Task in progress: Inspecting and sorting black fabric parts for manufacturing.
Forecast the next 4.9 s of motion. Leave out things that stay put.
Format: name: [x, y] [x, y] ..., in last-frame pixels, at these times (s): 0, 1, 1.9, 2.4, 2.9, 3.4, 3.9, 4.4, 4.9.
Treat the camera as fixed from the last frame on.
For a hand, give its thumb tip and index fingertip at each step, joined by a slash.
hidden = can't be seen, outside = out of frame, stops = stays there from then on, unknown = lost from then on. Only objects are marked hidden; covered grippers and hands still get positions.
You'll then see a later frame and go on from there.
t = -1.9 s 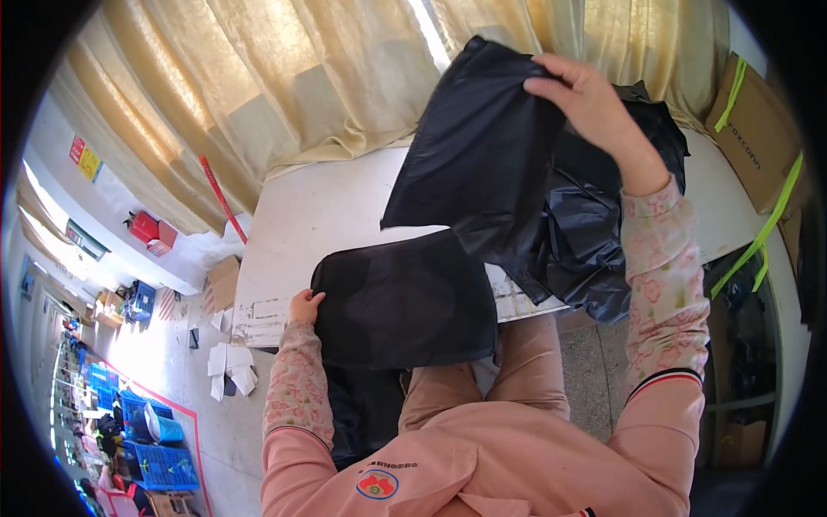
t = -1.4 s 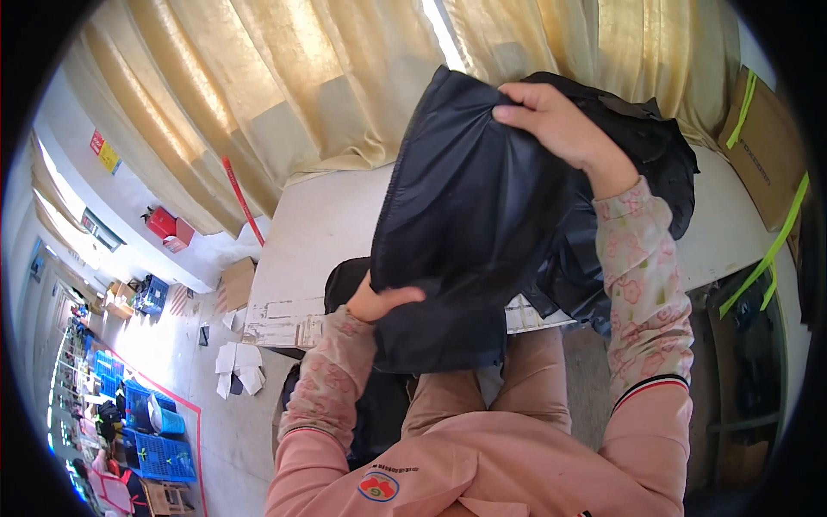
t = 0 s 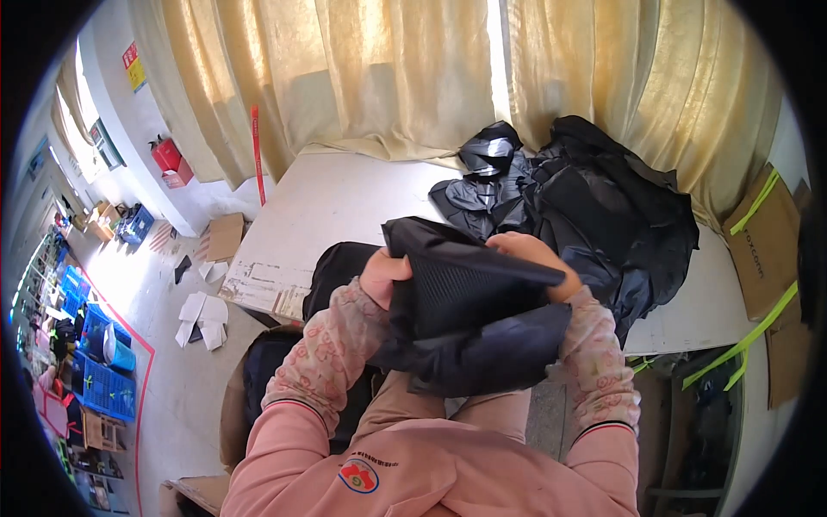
black fabric backpack panel: [468, 304] [445, 314] [464, 305] [441, 260] [402, 310] [391, 301] stops
left hand: [411, 273]/[442, 248] [417, 240]/[424, 230] [415, 294]/[443, 292] [312, 248]/[321, 240] [335, 269]/[326, 248] [437, 360]/[441, 325] [439, 366]/[442, 332] [440, 370]/[442, 339] [438, 336]/[423, 292]
right hand: [502, 255]/[495, 244] [496, 270]/[508, 258] [506, 243]/[517, 241] [558, 239]/[548, 211] [469, 324]/[486, 304] [453, 304]/[456, 290] [458, 219]/[459, 218] [481, 185]/[482, 185] [516, 122]/[517, 112]

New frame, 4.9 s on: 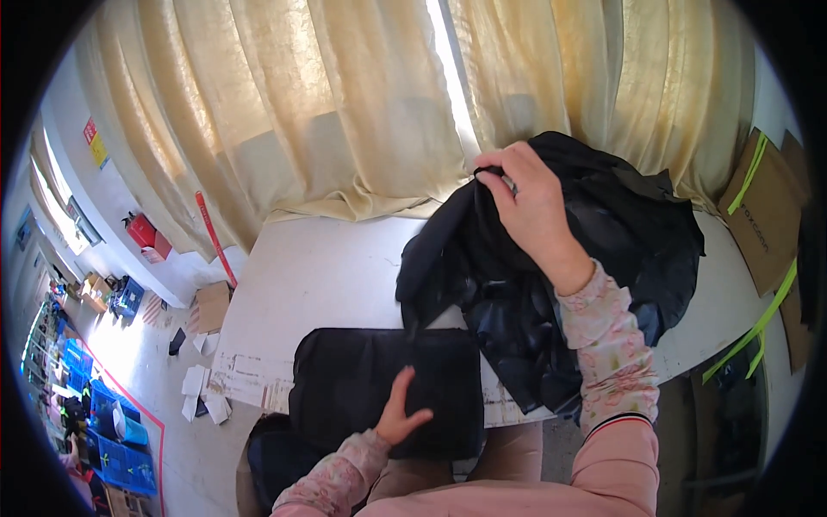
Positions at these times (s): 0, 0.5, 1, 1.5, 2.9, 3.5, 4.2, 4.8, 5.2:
black fabric backpack panel: [450, 252] [521, 416] [457, 403] [459, 446] [440, 467] [470, 391] [452, 397] [436, 366] [387, 376]
left hand: [437, 418]/[415, 372] [489, 427]/[454, 347] [418, 354]/[419, 327] [449, 431]/[396, 357] [391, 377]/[421, 361] [406, 463]/[423, 428] [449, 406]/[480, 401] [284, 350]/[296, 341] [279, 343]/[273, 332]
right hand: [491, 178]/[490, 164] [472, 232]/[467, 211] [453, 339]/[462, 249] [478, 375]/[474, 353] [458, 426]/[465, 396] [575, 320]/[551, 320] [515, 347]/[515, 337] [566, 372]/[560, 324] [479, 390]/[490, 362]

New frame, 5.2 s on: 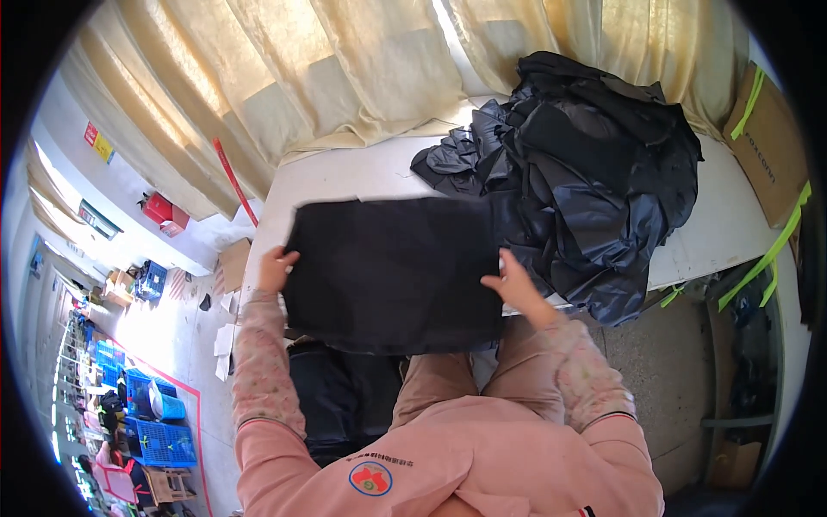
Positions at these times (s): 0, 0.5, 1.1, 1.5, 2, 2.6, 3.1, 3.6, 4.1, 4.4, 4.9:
black fabric backpack panel: [393, 273] [358, 286] stops
black fabric backpack panel: hidden [588, 239] [570, 223] [576, 223] [544, 205] [531, 188] [490, 235] [469, 272] [489, 295] [481, 298] [469, 309]
left hand: [294, 261]/[288, 254] [468, 342]/[471, 305] [462, 343]/[464, 306] [458, 295]/[448, 256] [489, 280]/[482, 172] [430, 206]/[437, 182] [479, 298]/[479, 252] [409, 222]/[424, 206] [455, 307]/[478, 283] [446, 239]/[472, 237] [415, 244]/[427, 225]
right hand: [481, 280]/[488, 253] [474, 260]/[488, 251] [576, 191]/[575, 180] [586, 197]/[578, 185] [584, 134]/[573, 117] [475, 247]/[485, 207] [478, 248]/[477, 236] [505, 310]/[504, 292] [525, 240]/[521, 213] [491, 258]/[490, 235] [501, 286]/[511, 261]

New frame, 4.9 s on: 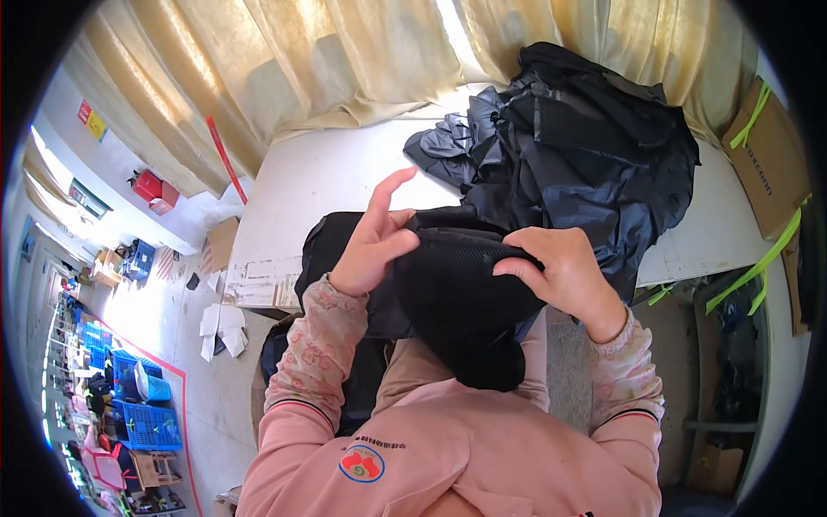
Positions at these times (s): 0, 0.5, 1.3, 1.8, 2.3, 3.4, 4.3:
black fabric backpack panel: [465, 295] [490, 212] [400, 283] [421, 272] [382, 234] [386, 264] [386, 264]
left hand: [413, 223]/[427, 203] [443, 358]/[456, 326] [282, 283]/[313, 265] [270, 254]/[293, 239] [261, 214]/[260, 213] [445, 333]/[445, 291] [453, 318]/[459, 296]
right hand: [501, 273]/[513, 247] [573, 129]/[562, 130] [533, 212]/[536, 211] [548, 194]/[545, 189] [486, 222]/[493, 189] [586, 163]/[585, 153] [579, 184]/[607, 185]

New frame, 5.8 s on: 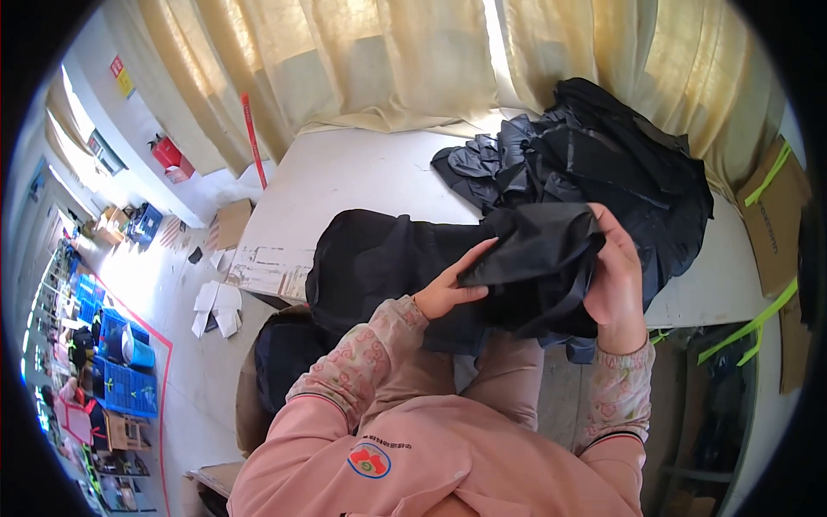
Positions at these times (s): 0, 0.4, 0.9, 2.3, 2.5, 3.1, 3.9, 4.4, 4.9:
black fabric backpack panel: [536, 265] [492, 274] [531, 260] [460, 259] [446, 272] [496, 247] [460, 270] [417, 255] [434, 247]
left hand: [486, 295]/[492, 253] [427, 231]/[457, 221] [457, 246]/[491, 245] [418, 193]/[453, 203] [384, 190]/[423, 201] [394, 305]/[405, 278] [442, 261]/[464, 270] [305, 233]/[323, 226] [306, 231]/[311, 231]
right hand: [590, 230]/[577, 208] [530, 310]/[525, 284] [627, 208]/[630, 186] [509, 246]/[512, 219] [520, 243]/[520, 224] [574, 149]/[572, 154] [495, 189]/[497, 177] [575, 175]/[569, 171] [537, 168]/[531, 114]

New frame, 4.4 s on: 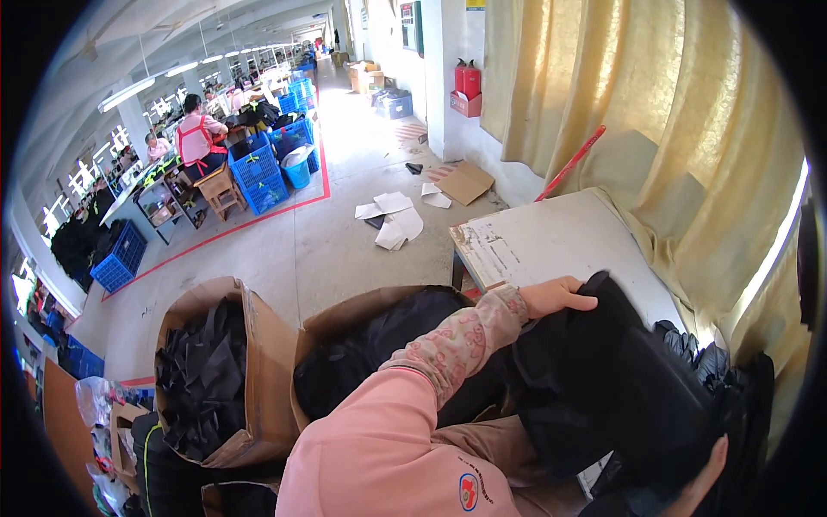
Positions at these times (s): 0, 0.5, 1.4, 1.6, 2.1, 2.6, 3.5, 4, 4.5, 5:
black fabric backpack panel: [614, 388] [631, 398] [570, 381] [564, 364] stops
left hand: [599, 303]/[605, 308] [578, 288]/[577, 289] [555, 463]/[588, 443] [554, 458]/[586, 439] [558, 468]/[590, 446] [572, 463]/[601, 441] [554, 407]/[577, 384] unknown
right hand: [719, 440]/[717, 432] [733, 429]/[755, 392] [629, 425]/[627, 431] [684, 400]/[680, 402] [617, 416]/[637, 408] [614, 398]/[640, 387] unknown

